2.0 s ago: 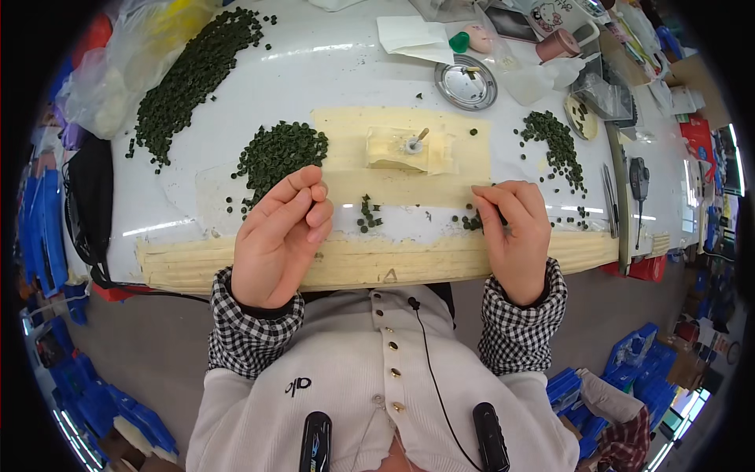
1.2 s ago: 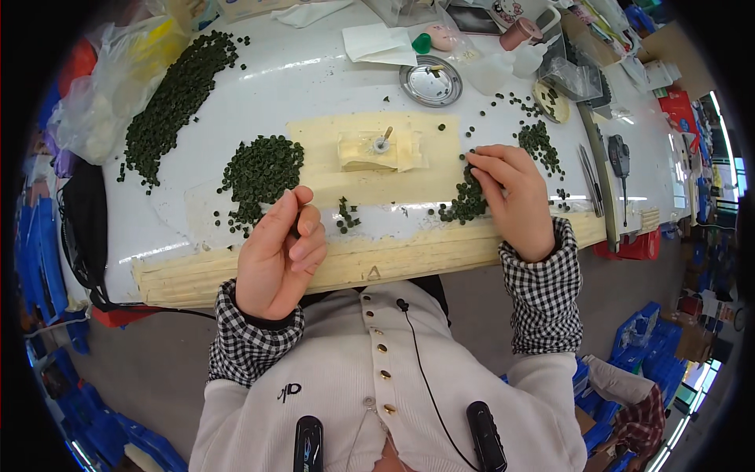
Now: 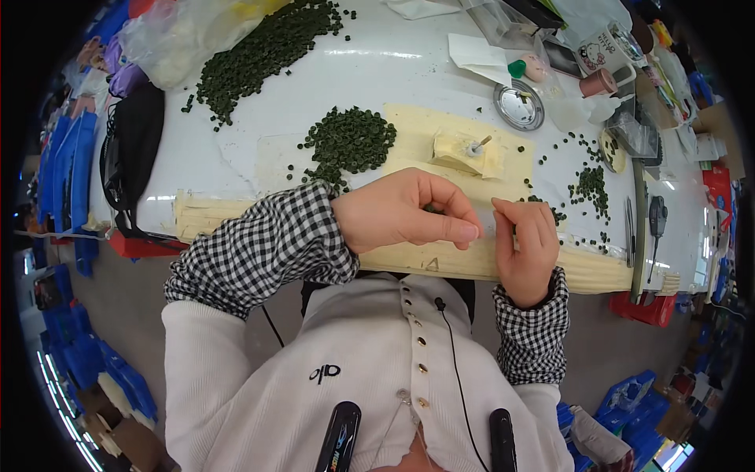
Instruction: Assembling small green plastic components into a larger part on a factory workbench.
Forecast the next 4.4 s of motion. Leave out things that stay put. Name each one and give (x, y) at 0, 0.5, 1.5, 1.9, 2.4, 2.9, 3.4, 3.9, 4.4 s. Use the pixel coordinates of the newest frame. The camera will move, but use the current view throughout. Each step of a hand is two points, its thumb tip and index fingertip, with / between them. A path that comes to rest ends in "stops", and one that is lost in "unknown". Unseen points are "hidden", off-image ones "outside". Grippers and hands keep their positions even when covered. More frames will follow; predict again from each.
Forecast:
small green plastic cap: hidden hidden (477, 198) (481, 197) (474, 198) (466, 198) (463, 198) (460, 188) (460, 178)
small green plastic base: hidden (465, 205) (457, 192) (456, 191) (456, 192) (459, 199) (459, 199) (457, 187) (456, 178)
left hand: (471, 232)/(473, 236) (452, 199)/(467, 200) (448, 192)/(458, 187) (443, 193)/(452, 184) (444, 195)/(450, 186) (442, 209)/(446, 193) (443, 212)/(445, 197) (445, 198)/(446, 184) (432, 189)/(445, 170)
right hand: (501, 214)/(502, 204) (497, 215)/(501, 199) (475, 212)/(475, 188) (478, 211)/(481, 191) (471, 212)/(475, 192) (463, 210)/(467, 189) (461, 213)/(464, 188) (460, 211)/(461, 179) unknown

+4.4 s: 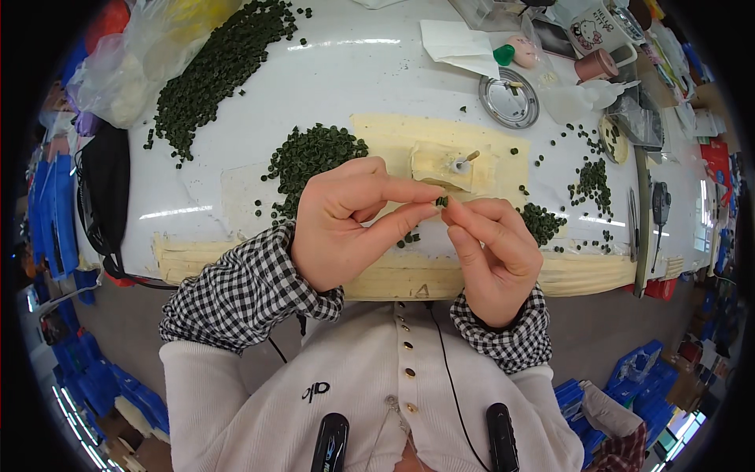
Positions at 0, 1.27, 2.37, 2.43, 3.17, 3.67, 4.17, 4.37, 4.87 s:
needle applicator with wooden handle: (471, 157) (471, 157) (471, 157) (472, 154) (478, 200) (497, 176) (465, 155) stops

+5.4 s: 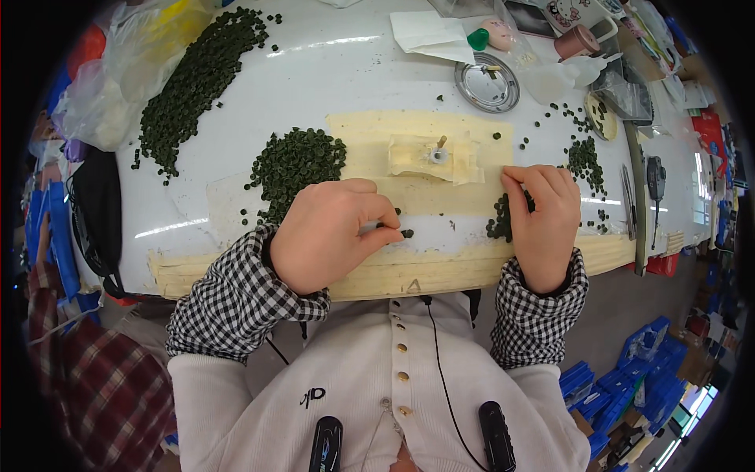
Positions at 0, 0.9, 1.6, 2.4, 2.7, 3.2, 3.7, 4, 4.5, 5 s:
small green plastic cap: hidden (510, 182) (465, 209) (469, 207) (455, 217) (426, 223) (423, 226) (423, 227) (428, 215) (419, 200)
small green plastic base: hidden hidden hidden (410, 204) (414, 212) (418, 222) (418, 225) (420, 226) (423, 215) (415, 201)
left hand: (388, 235)/(387, 224) (396, 202)/(423, 225) (400, 196)/(430, 205) (400, 199)/(434, 194) (397, 212)/(415, 202) (406, 230)/(410, 217) (404, 236)/(403, 223) (408, 230)/(412, 217) (401, 228)/(405, 207) (393, 216)/(397, 195)
right hand: (515, 178)/(518, 172) (512, 197)/(515, 178) (464, 224)/(462, 198) (464, 222)/(467, 199) (451, 233)/(455, 207) (427, 238)/(428, 215) (425, 241)/(424, 218) (426, 241)/(423, 219) (424, 234)/(426, 205) (423, 230)/(420, 200)

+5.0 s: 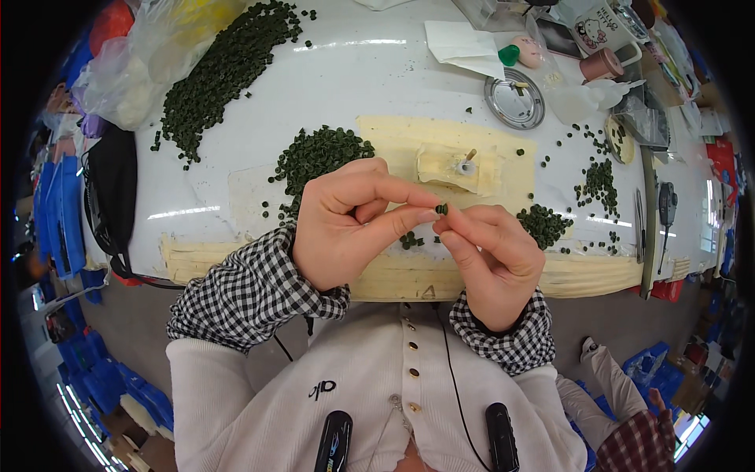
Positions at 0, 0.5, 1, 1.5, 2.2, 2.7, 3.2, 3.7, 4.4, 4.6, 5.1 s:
needle applicator with wooden handle: (470, 156) (470, 156) (470, 156) (470, 156) (470, 156) (542, 196) (480, 203) (484, 202) (478, 163) stops
small green plastic cap: (444, 209) (444, 210) (442, 207) (435, 208) (429, 186) (436, 194) (442, 205) (443, 205) (435, 196) (436, 197) (439, 202)
small green plastic base: (439, 209) (440, 210) (436, 207) (430, 207) (424, 185) (431, 194) (437, 205) (437, 205) (430, 196) (431, 197) (434, 203)
left hand: (417, 222)/(422, 202) (424, 220)/(432, 200) (418, 219)/(426, 199) (413, 219)/(420, 197) (407, 199)/(413, 182) (410, 209)/(417, 191) (416, 216)/(427, 198) (417, 217)/(428, 195) (410, 208)/(419, 188) (411, 211)/(422, 189) (413, 215)/(427, 195)
right hand: (444, 238)/(445, 209) (445, 238)/(446, 210) (533, 300)/(505, 287) unknown

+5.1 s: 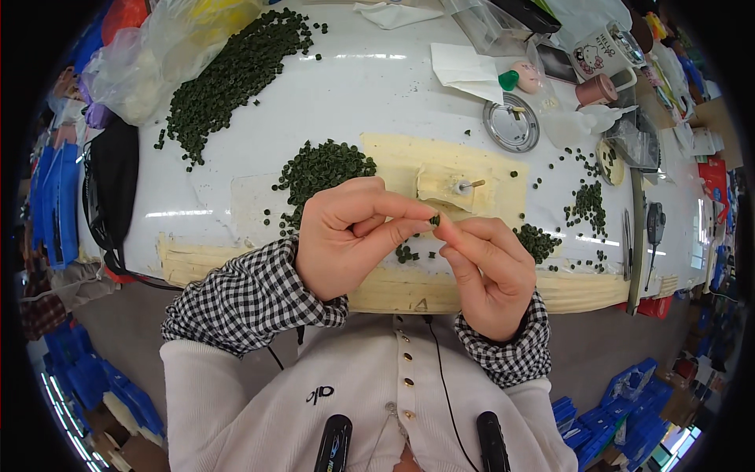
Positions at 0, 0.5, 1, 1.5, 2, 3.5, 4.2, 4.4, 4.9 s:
small green plastic cap: (436, 219) (444, 230) (437, 245) hidden hidden hidden hidden hidden hidden
small green plastic base: (432, 219) (440, 229) (432, 245) hidden hidden hidden hidden hidden hidden
small green plastic cap: hidden hidden hidden hidden hidden (464, 239) (443, 227) (442, 224) (438, 222)
left hand: (412, 230)/(426, 212) (417, 240)/(426, 222) (417, 250)/(421, 241) (405, 249)/(405, 241) (421, 218)/(438, 228) (414, 220)/(438, 215) (421, 240)/(427, 226) (412, 240)/(422, 226) (412, 235)/(425, 217)
right hand: (446, 251)/(442, 219) (481, 238)/(481, 215) (510, 241)/(519, 241) (499, 237)/(507, 237) (506, 233)/(511, 228) (463, 248)/(469, 233) (445, 244)/(446, 228) (448, 249)/(444, 224) (449, 251)/(445, 224)

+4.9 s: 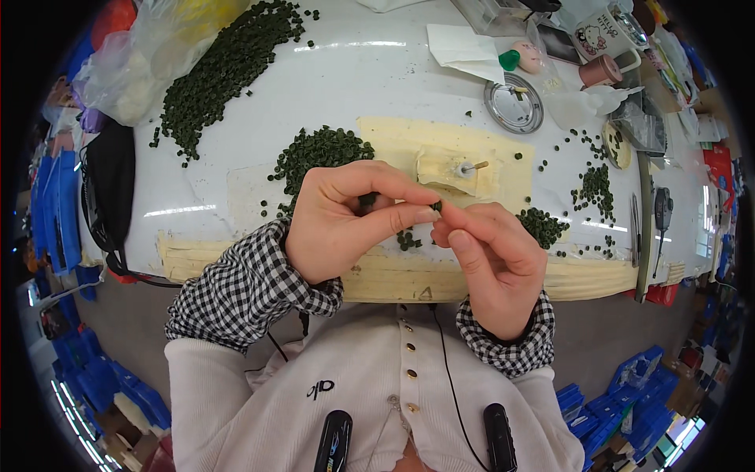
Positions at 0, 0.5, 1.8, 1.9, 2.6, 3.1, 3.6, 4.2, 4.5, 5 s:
needle applicator with wooden handle: (478, 166) (478, 166) (479, 164) (481, 163) (476, 206) (475, 205) (473, 161) stops
right hand: (451, 237)/(446, 208) (449, 240)/(444, 205) (486, 170)/(490, 158) (492, 174)/(501, 165) (480, 198)/(487, 188) (480, 196)/(490, 189) (487, 167)/(500, 150) (449, 236)/(440, 199) (448, 236)/(439, 202) (450, 242)/(443, 207)

